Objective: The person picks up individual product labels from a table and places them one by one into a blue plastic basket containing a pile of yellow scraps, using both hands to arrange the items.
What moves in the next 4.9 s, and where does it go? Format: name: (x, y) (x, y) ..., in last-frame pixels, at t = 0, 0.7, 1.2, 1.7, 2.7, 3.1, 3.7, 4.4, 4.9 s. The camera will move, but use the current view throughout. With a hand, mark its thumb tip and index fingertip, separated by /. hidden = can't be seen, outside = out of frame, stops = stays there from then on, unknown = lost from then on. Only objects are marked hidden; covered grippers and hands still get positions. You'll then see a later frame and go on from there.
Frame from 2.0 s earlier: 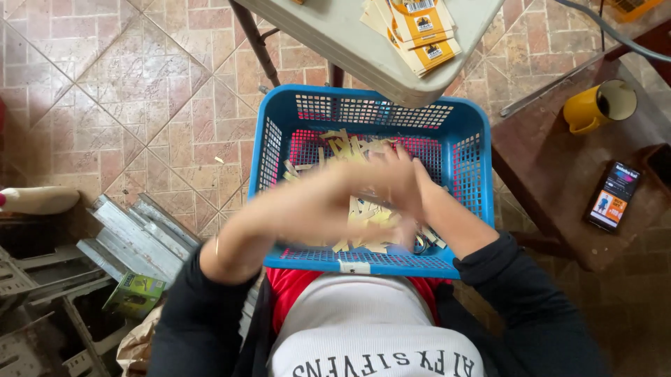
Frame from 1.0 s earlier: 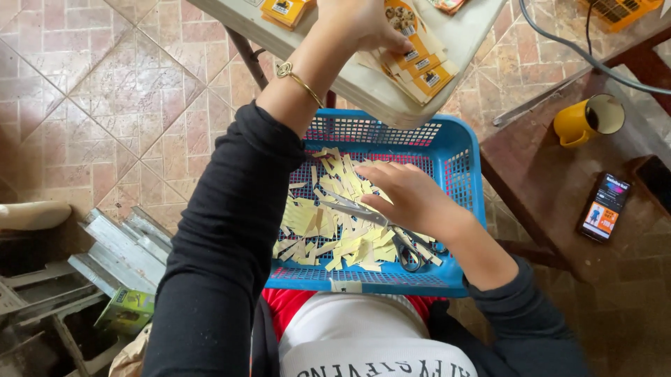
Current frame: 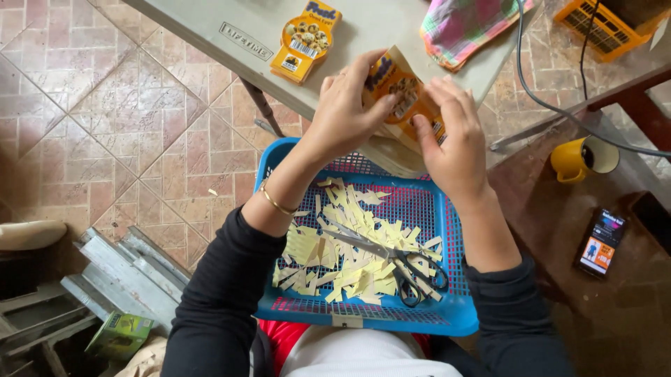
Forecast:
stack of untrimmed orange labels with cream borders: (404, 96) (411, 95) (419, 110) (418, 111) (415, 115) (415, 121) stops
left hand: (394, 97)/(389, 55) (383, 104)/(370, 80) (381, 109)/(375, 61) (382, 119)/(407, 79) (387, 122)/(400, 81) (388, 126)/(401, 99) (390, 128)/(401, 103) (384, 125)/(397, 86) (376, 113)/(388, 93)
right hand: (418, 113)/(426, 86) (429, 117)/(470, 68) (446, 120)/(483, 72) (449, 118)/(444, 82) (445, 125)/(443, 91) (440, 127)/(432, 103) (442, 127)/(431, 106) stops

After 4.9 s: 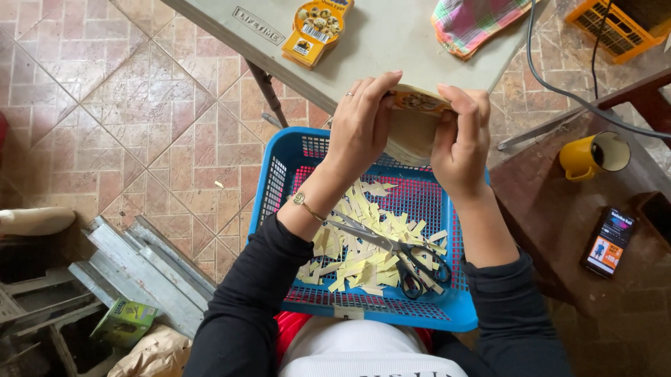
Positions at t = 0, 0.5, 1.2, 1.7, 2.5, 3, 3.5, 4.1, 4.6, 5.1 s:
stack of untrimmed orange labels with cream borders: (419, 101) (416, 104) (412, 101) (415, 98) (419, 92) (420, 93) (422, 96) (436, 79) (440, 53) (437, 57)
left hand: (385, 97)/(397, 76) (387, 102)/(397, 76) (381, 91)/(390, 82) (384, 92)/(391, 73) (387, 87)/(390, 85) (392, 94)/(390, 84) (391, 95)/(388, 93) (400, 100)/(389, 57) (390, 96)/(392, 65) (386, 92)/(393, 66)
right hand: (454, 113)/(441, 90) (460, 113)/(443, 94) (464, 112)/(441, 93) (465, 103)/(442, 86) (457, 95)/(455, 87) (445, 99)/(449, 86) (445, 104)/(450, 84) (465, 83)/(468, 79) (480, 55)/(484, 60) (472, 58)/(476, 44)

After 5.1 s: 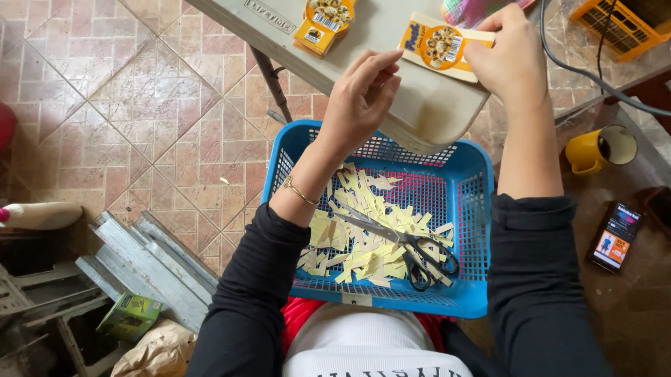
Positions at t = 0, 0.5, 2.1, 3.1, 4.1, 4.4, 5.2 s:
stack of untrimmed orange labels with cream borders: (446, 47) (444, 59) outside stops
thick stack of trimmed orange labels: (327, 18) (327, 18) (330, 22) (398, 27) (399, 78) (393, 80) (385, 95)
small batch of trimmed orange labels: hidden hidden hidden hidden (472, 31) (463, 62) (441, 86)
left hand: (395, 79)/(403, 53) (395, 80)/(403, 54) (337, 17)/(316, 3) (408, 39)/(397, 34) (418, 66)/(410, 54) (405, 71)/(393, 62) (415, 77)/(400, 74)
right hand: (479, 48)/(484, 35) (463, 51)/(480, 30) (405, 57)/(414, 48) (415, 44)/(423, 48) (454, 54)/(464, 52) (452, 82)/(472, 60) (439, 84)/(458, 69)

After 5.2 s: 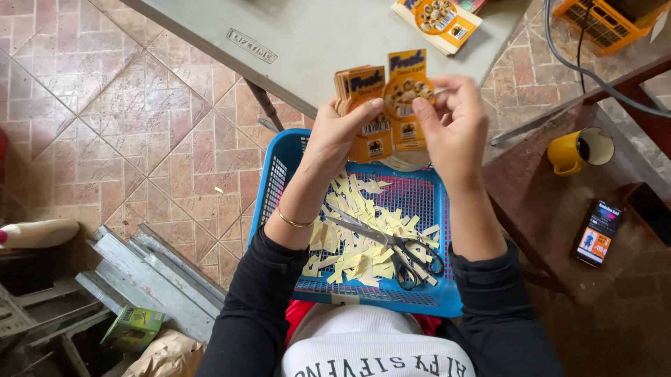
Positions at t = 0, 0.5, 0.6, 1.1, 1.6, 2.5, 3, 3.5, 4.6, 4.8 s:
left hand: (390, 97)/(378, 92) (387, 97)/(373, 95) (390, 98)/(377, 97) (374, 98)/(378, 90) (393, 94)/(379, 94) (392, 95)/(377, 96) (384, 95)/(374, 94) (399, 97)/(383, 100) (391, 95)/(381, 93) (382, 98)/(376, 92)
right hand: (415, 100)/(431, 86) (418, 107)/(437, 98) (413, 102)/(424, 99) (425, 102)/(443, 84) (408, 101)/(423, 90) (423, 99)/(430, 95) (427, 103)/(441, 89) (396, 106)/(408, 102) (426, 105)/(438, 97) (426, 98)/(437, 92)

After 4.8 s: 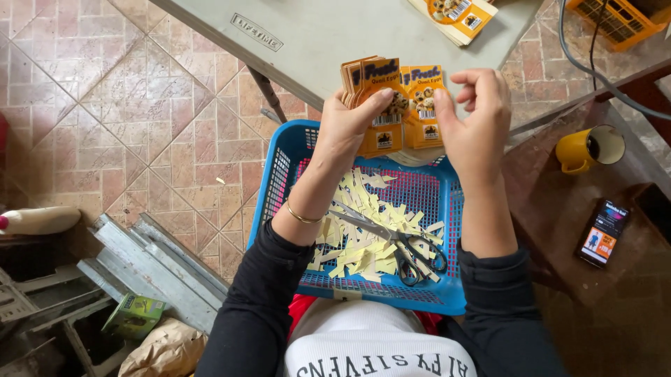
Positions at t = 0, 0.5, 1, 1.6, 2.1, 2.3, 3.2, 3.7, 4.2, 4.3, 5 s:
small batch of trimmed orange labels: (424, 106) (424, 106) (424, 106) (424, 106) (424, 106) (424, 106) (329, 13) (333, 28) stops
small batch of trimmed orange labels: hidden hidden hidden hidden hidden hidden hidden hidden (431, 91) (434, 97) (422, 107)
left hand: (393, 90)/(386, 83) (400, 90)/(386, 88) (400, 90)/(388, 87) (399, 89)/(390, 86) (384, 87)/(388, 78) (378, 86)/(385, 76) (371, 87)/(384, 79) (382, 85)/(385, 79) (381, 91)/(387, 82) (382, 90)/(384, 80) (377, 88)/(384, 83)
right hand: (439, 91)/(450, 84) (440, 94)/(451, 83) (405, 97)/(418, 87) (398, 101)/(413, 90) (433, 103)/(454, 83) (420, 137)/(434, 93) (336, 36)/(330, 4) (387, 80)/(384, 68) (448, 84)/(450, 74) (446, 91)/(451, 79) (437, 95)/(450, 87)

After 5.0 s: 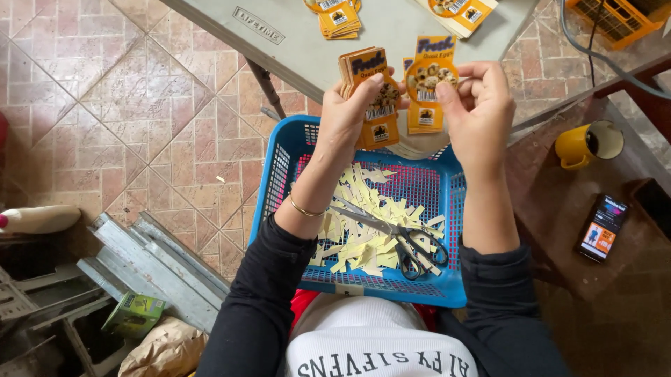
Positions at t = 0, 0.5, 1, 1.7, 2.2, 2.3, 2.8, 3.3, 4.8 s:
left hand: (380, 77)/(387, 73) (395, 78)/(395, 80) (388, 79)/(391, 77) (388, 80)/(390, 74) (388, 83)/(393, 73) (388, 82)/(395, 74) stops
right hand: (440, 85)/(453, 77) (398, 93)/(412, 89) (436, 91)/(453, 77) (432, 96)/(450, 80) (426, 85)/(439, 73) (437, 86)/(452, 71) (401, 95)/(414, 90) (440, 92)/(456, 79) (438, 96)/(455, 88)

